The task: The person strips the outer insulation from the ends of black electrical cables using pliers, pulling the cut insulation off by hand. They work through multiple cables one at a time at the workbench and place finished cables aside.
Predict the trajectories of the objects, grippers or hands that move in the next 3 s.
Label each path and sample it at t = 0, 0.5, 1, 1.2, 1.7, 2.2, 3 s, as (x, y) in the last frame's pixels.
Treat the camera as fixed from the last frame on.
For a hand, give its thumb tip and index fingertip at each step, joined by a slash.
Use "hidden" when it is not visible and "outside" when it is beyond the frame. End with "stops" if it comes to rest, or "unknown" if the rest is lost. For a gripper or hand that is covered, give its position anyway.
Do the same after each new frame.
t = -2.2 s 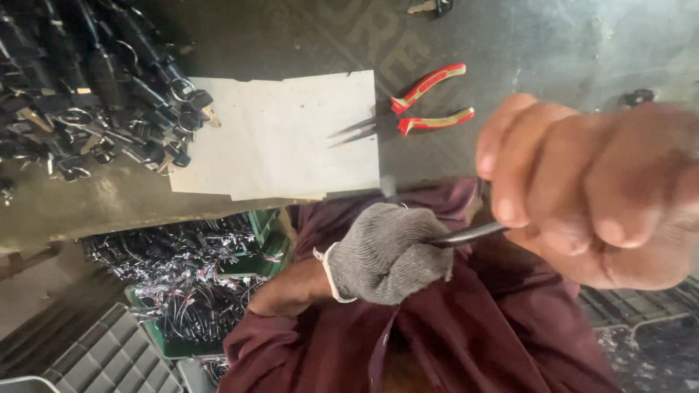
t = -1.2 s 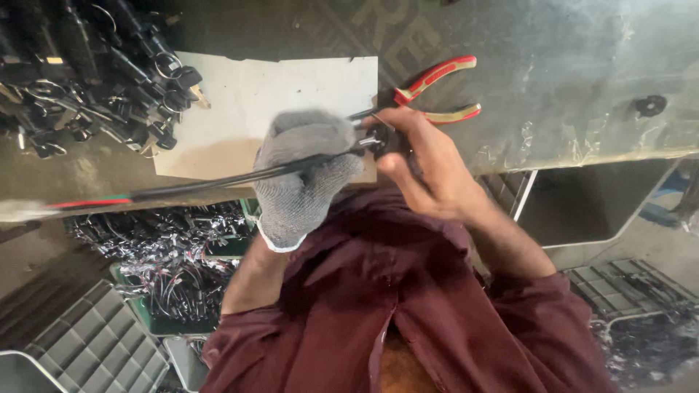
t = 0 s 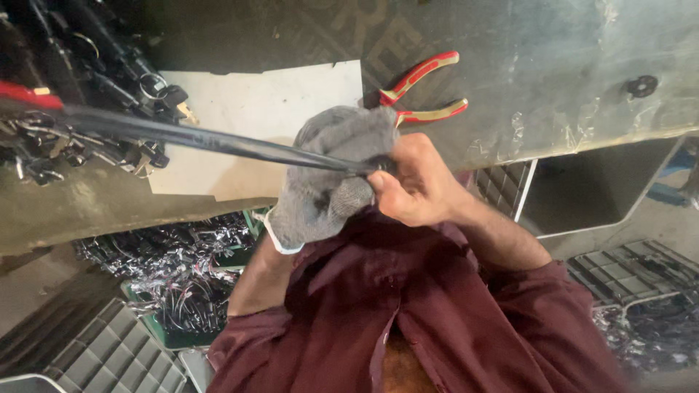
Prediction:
red and yellow needle-nose pliers: (404, 105) (404, 105) (404, 105) (398, 106) (397, 136) (395, 140) (395, 162)
black cable with key switch: (229, 144) (248, 163) (241, 60) (311, 69) (463, 98) (415, 88) (441, 83)
left hand: (376, 182)/(381, 144) (365, 203)/(371, 187) (303, 149)/(312, 107) (318, 143)/(325, 113) (362, 180)/(355, 138) (388, 189)/(346, 118) (368, 169)/(345, 129)
right hand: (376, 175)/(353, 157) (369, 209)/(345, 180) (360, 175)/(394, 81) (384, 133)/(419, 73) (370, 125)/(391, 103) (379, 149)/(392, 122) (388, 167)/(393, 138)

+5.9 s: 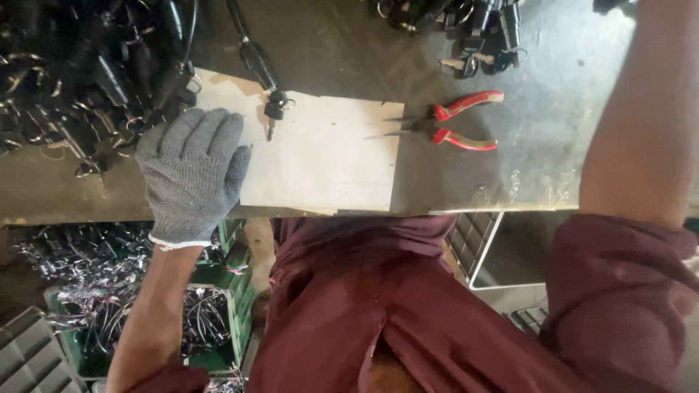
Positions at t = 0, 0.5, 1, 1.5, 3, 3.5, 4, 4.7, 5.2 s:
bunch of black key-switch cables: hidden hidden hidden hidden (526, 44) (408, 46) (460, 71) stops
black cable with key switch: hidden hidden hidden hidden hidden hidden hidden (421, 216) (336, 201)

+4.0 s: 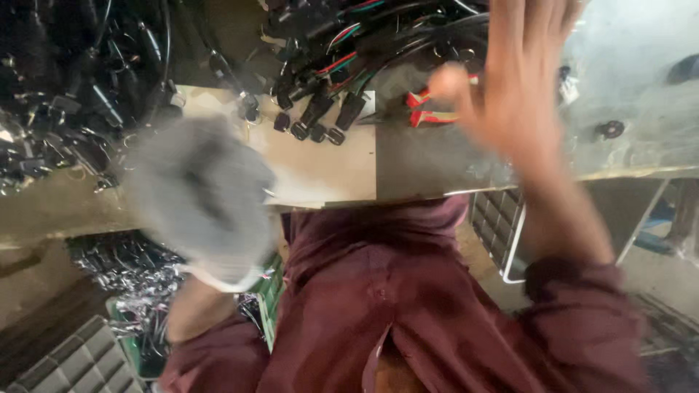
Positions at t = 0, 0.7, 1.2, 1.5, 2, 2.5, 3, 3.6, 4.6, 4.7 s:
black cable with key switch: hidden (407, 201) (312, 193) (388, 214) (399, 191) (278, 184) (248, 197) (302, 104) (329, 80) (307, 83)
left hand: (230, 154)/(207, 139) (361, 162)/(365, 141) (269, 200)/(303, 183) (380, 229)/(408, 199) (394, 183)/(401, 167) (360, 183)/(350, 161) (377, 195)/(359, 173) (380, 197)/(361, 137) (355, 163)/(365, 138) (317, 159)/(328, 132)
right hand: (416, 72)/(470, 6) (417, 214)/(385, 207) (340, 206)/(351, 196) (402, 225)/(376, 183) (651, 137)/(632, 111) (390, 174)/(381, 141) (392, 184)/(381, 156) (380, 181)/(368, 181) (353, 210)/(381, 135) (382, 165)/(415, 103)

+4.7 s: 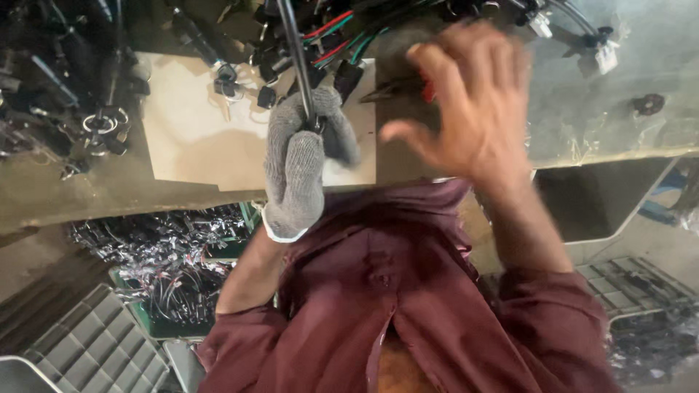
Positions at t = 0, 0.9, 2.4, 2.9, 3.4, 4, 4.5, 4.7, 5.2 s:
red and yellow needle-nose pliers: (426, 87) (416, 137) (411, 165) (412, 152) (425, 101) stops
black cable with key switch: (295, 49) (472, 99) (436, 76) (499, 111) hidden hidden hidden hidden hidden
black cable with key switch: hidden hidden hidden hidden hidden (343, 10) (378, 128) (514, 110) (325, 207)
left hand: (309, 141)/(322, 107) (363, 194)/(374, 128) (387, 174)/(363, 120) (396, 209)/(390, 136) (172, 51)/outside (296, 99)/(311, 53) (373, 245)/(392, 235) (400, 180)/(408, 168) (209, 214)/(279, 188)
right hand: (383, 142)/(422, 70) (372, 129)/(421, 122) (397, 165)/(416, 149) (386, 157)/(409, 138) (475, 247)/(422, 218) (375, 302)/(395, 266) (454, 188)/(436, 161) (514, 153)/(488, 108) (336, 218)/(335, 197)

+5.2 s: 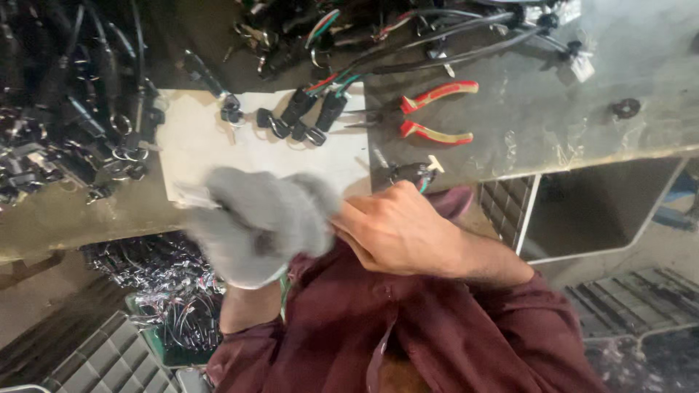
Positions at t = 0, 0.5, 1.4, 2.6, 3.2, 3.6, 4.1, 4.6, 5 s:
red and yellow needle-nose pliers: (412, 117) (412, 117) (412, 117) (412, 117) (412, 117) (412, 117) (412, 117) (507, 127) (396, 164)
black cable with key switch: (322, 218) (429, 258) (231, 133) (229, 155) (347, 98) (311, 131) (321, 87) (427, 97) (485, 128)
left hand: (212, 223)/(277, 200) (458, 288)/(443, 244) (355, 162)/(342, 139) (366, 183)/(351, 142) (383, 194)/(392, 148) (372, 211)/(382, 196) (344, 163)/(347, 129) (352, 190)/(373, 152) (363, 218)/(343, 165)
right hand: (336, 230)/(334, 210) (556, 272)/(470, 301) (365, 181)/(374, 138) (379, 186)/(377, 149) (384, 177)/(370, 173) (386, 219)/(357, 196) (382, 176)/(427, 110) (453, 169)/(447, 154) (364, 162)/(396, 139)

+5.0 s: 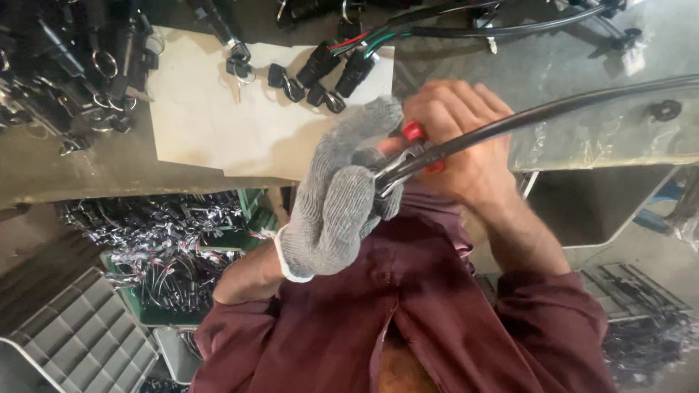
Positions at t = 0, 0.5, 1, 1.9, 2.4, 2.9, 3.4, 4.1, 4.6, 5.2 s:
red and yellow needle-nose pliers: (422, 147) (408, 141) (422, 149) (417, 158) (417, 109) (437, 111) stops
black cable with key switch: (524, 118) (455, 64) (479, 82) (521, 164) (386, 37) (292, 19) outside stops
black cable with key switch: hidden hidden hidden hidden hidden hidden (459, 69) (291, 169) (484, 241) (278, 131)
left hand: (374, 200)/(358, 141) (393, 191)/(359, 127) (399, 185)/(375, 132) (396, 231)/(412, 152) (274, 142)/(238, 82) (317, 109)/(252, 7) (403, 193)/(396, 162) (333, 191)/(341, 170) (447, 262)/(448, 247) (356, 147)/(353, 116)
right hand: (379, 139)/(417, 118) (382, 139)/(400, 122) (392, 140)/(420, 133) (367, 154)/(404, 140) (384, 138)/(412, 84) (521, 20)/(538, 16) (468, 103)/(422, 108) (354, 190)/(356, 167) (628, 276)/(675, 293) (380, 153)/(380, 115)

